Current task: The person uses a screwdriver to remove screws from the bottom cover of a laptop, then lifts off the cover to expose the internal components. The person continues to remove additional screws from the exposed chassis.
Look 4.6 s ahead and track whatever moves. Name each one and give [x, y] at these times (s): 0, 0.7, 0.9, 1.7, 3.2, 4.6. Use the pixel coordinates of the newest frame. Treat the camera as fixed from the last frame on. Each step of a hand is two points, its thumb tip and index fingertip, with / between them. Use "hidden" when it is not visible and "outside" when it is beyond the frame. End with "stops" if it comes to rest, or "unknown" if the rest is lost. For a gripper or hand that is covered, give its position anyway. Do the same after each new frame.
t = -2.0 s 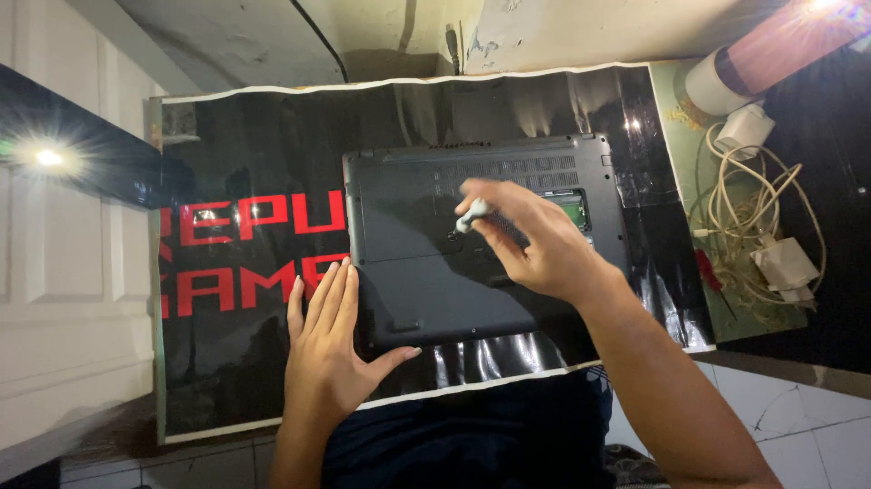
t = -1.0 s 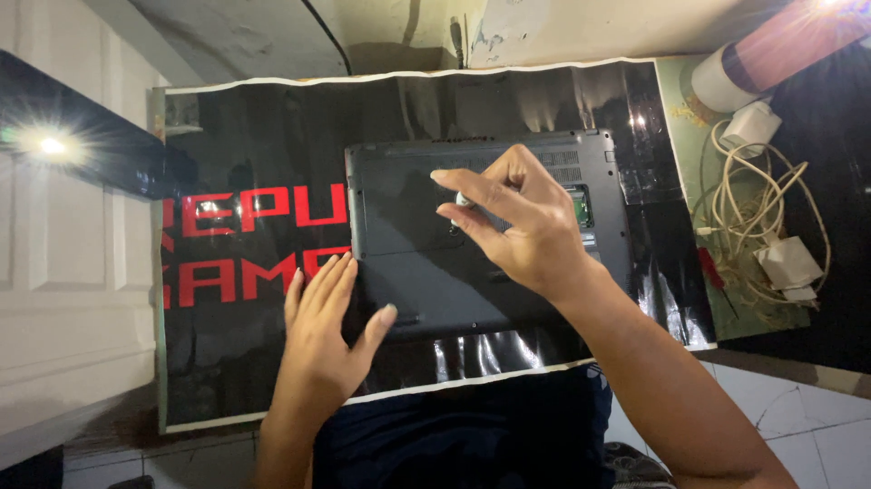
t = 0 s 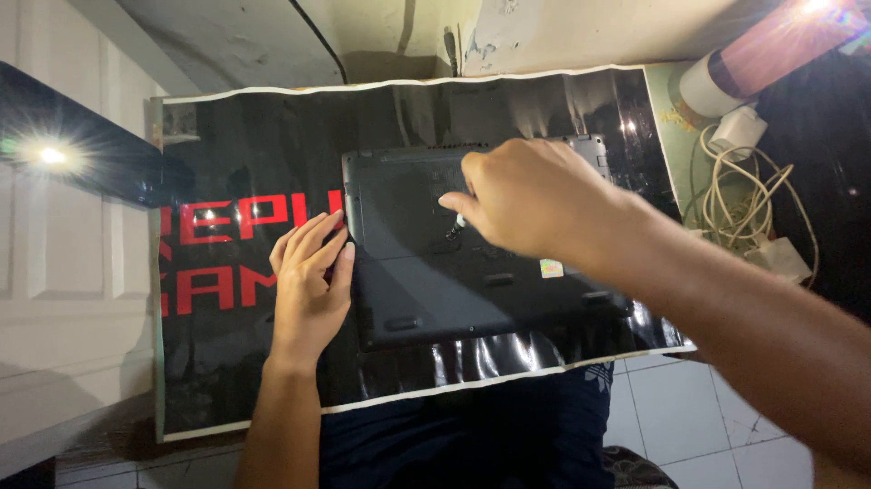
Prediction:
black and white screwdriver: [460, 221] [460, 218] [469, 205] [458, 217] hidden [505, 248]
left hand: [346, 248]/[354, 231] [347, 249]/[353, 232] [348, 247]/[355, 232] [347, 247]/[354, 231] [351, 241]/[348, 230] [416, 282]/[415, 266]
right hand: [447, 200]/[496, 205] [466, 214]/[472, 220] [426, 218]/[474, 182] [467, 207]/[458, 214] [464, 227]/[480, 206] [520, 258]/[516, 245]

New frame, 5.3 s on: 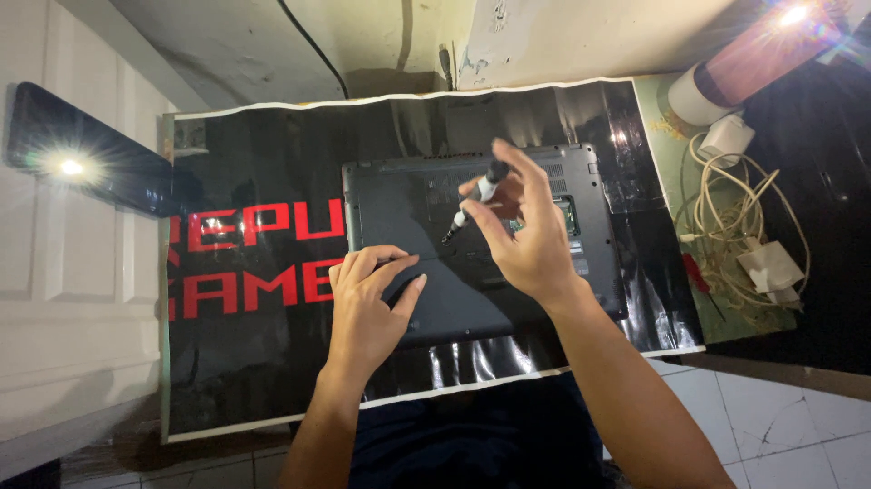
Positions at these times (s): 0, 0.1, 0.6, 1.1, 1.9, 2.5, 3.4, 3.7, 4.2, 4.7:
black and white screwdriver: [479, 194] [479, 193] [466, 201] [513, 228] [497, 263] [491, 282] [494, 279] [495, 277] [525, 263] [562, 268]
laptop drive bay cover: [399, 220] [399, 220] [399, 220] [399, 220] [399, 220] [399, 220] [413, 220] [412, 220] [362, 186] [242, 280]
left hand: [422, 279]/[418, 263] [421, 278]/[419, 261] [423, 278]/[419, 261] [420, 277]/[418, 260] [424, 285]/[361, 220] [427, 281]/[362, 218] [435, 262]/[391, 197] [433, 259]/[402, 208] [361, 222]/[349, 184] [195, 311]/[207, 315]
right hand: [468, 204]/[499, 143] [480, 196]/[511, 137] [459, 210]/[472, 156] [508, 235]/[548, 193] [518, 281]/[525, 274] [495, 295]/[494, 279] [490, 287]/[494, 272] [495, 286]/[500, 268] [531, 276]/[533, 262] [575, 280]/[567, 272]

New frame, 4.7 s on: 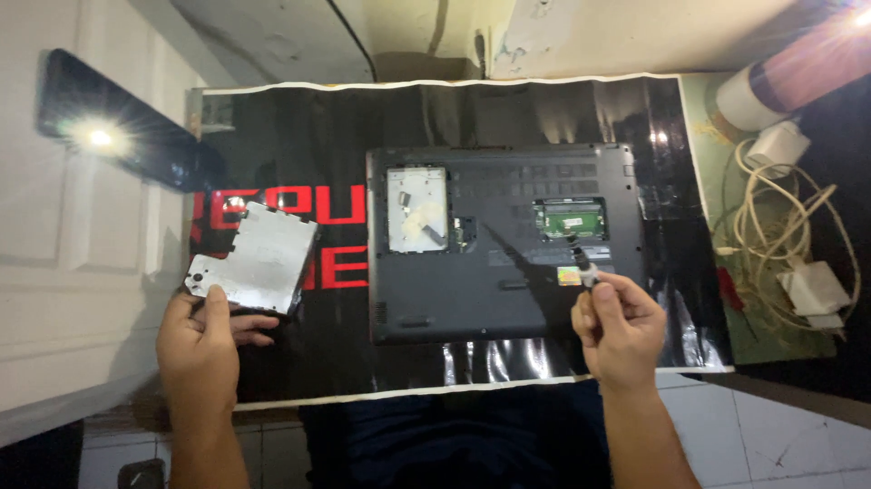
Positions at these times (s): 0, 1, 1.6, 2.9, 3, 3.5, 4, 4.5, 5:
black and white screwdriver: [588, 273] [599, 274] [609, 271] [633, 249] [614, 236] [400, 93] [367, 104] [342, 116] [332, 100]
laptop drive bay cover: [261, 261] [238, 267] stops
left hand: [214, 289]/[225, 294] [424, 250]/[422, 205] [426, 236]/[420, 214] [384, 206]/[386, 204] [376, 204]/[368, 187] [378, 203]/[362, 177] [379, 204]/[364, 176] [376, 202]/[363, 177] [365, 129]/[372, 114]
right hand: [601, 286]/[594, 278] [616, 284]/[595, 271] [625, 285]/[605, 268] [655, 246]/[692, 228] [635, 229]/[686, 192] [409, 91]/[415, 30] [367, 105]/[355, 50] [330, 135]/[309, 91] [338, 102]/[299, 63]

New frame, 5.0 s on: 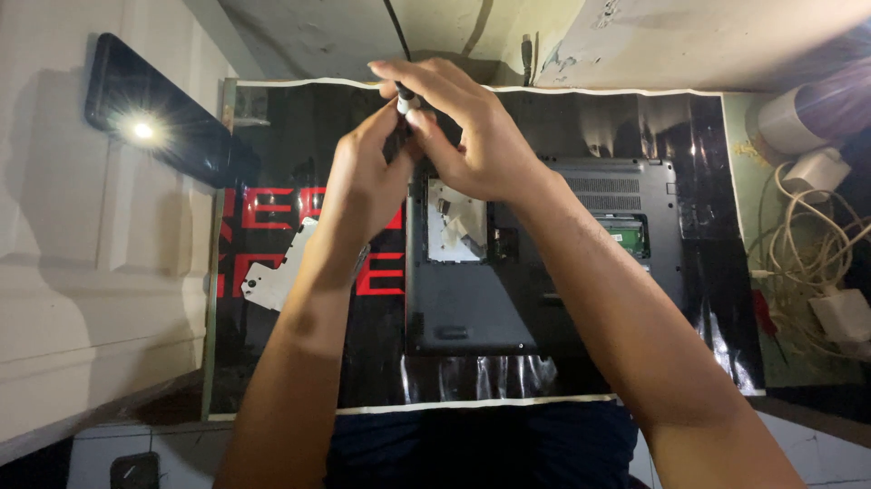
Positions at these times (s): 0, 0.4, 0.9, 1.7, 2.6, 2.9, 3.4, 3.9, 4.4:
black and white screwdriver: [406, 109] [408, 96] [416, 99] [405, 105] [436, 101] [459, 107] [628, 190] [641, 218] [544, 115]
left hand: [421, 136]/[428, 120] [422, 135]/[426, 97] [428, 130]/[424, 122] [428, 136]/[388, 133] [408, 184]/[398, 168] [424, 183]/[414, 185] [311, 277]/[302, 271] [296, 337]/[285, 325] [301, 331]/[281, 309]
right hand: [411, 111]/[376, 68] [426, 94]/[381, 52] [402, 122]/[387, 66] [381, 128]/[378, 77] [444, 96]/[432, 35] [472, 102]/[478, 26] [648, 188]/[694, 130] [660, 216]/[704, 166] [561, 107]/[595, 54]

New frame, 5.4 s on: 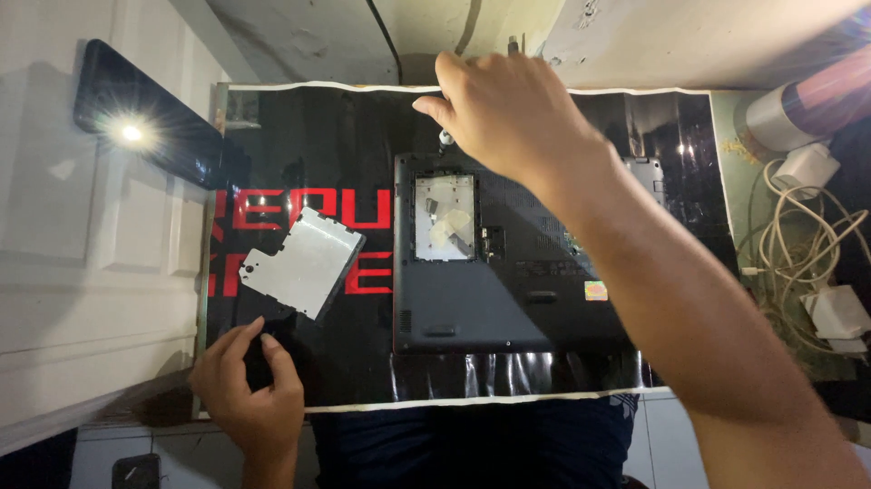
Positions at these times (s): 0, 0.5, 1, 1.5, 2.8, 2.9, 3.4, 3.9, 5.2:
black and white screwdriver: [446, 136] [443, 132] [438, 121] [448, 126] [443, 115] [443, 115] [443, 117] [444, 119] [502, 160]
left hand: [266, 341]/[257, 326] [267, 342]/[256, 325] [265, 341]/[258, 325] [265, 341]/[259, 323] [266, 341]/[259, 324] [264, 342]/[260, 325] [261, 332]/[252, 316] [390, 280]/[387, 261] [410, 190]/[409, 176]
right hand: [423, 102]/[466, 99] [409, 100]/[478, 108] [483, 105]/[429, 113] [430, 97]/[488, 103] [465, 118]/[425, 108] [412, 128]/[471, 106] [436, 141]/[429, 109] [479, 111]/[433, 108] [509, 166]/[504, 157]

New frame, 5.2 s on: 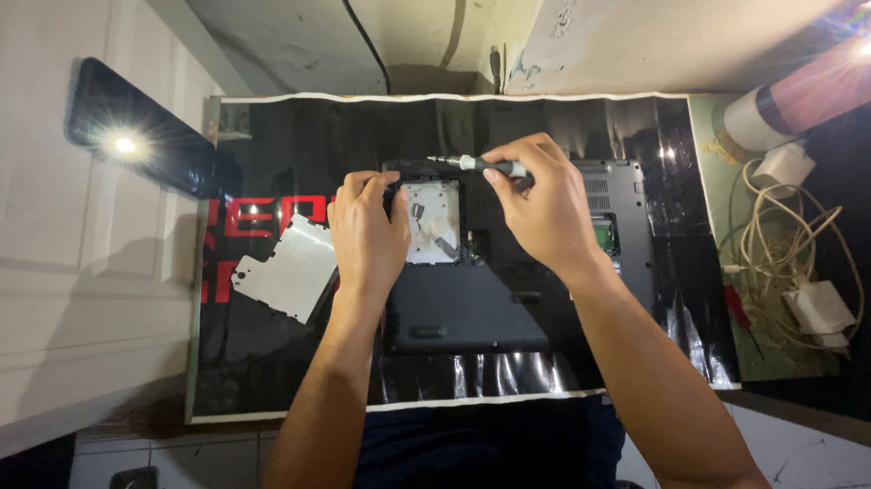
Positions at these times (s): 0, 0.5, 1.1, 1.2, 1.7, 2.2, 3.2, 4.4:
black and white screwdriver: [485, 164] [476, 154] [479, 160] [475, 154] [440, 129] [431, 139] [615, 205] [656, 150]
left hand: [398, 195]/[397, 182] [408, 195]/[401, 175] [419, 187]/[410, 167] [418, 184]/[410, 167] [418, 177]/[410, 159] [423, 177]/[409, 156] [305, 292]/[300, 288] [454, 340]/[440, 284]
right hand: [492, 170]/[486, 161] [485, 157]/[478, 148] [481, 165]/[477, 156] [483, 157]/[479, 148] [442, 156]/[431, 108] [424, 124]/[437, 123] [617, 208]/[623, 195] [663, 150]/[722, 105]

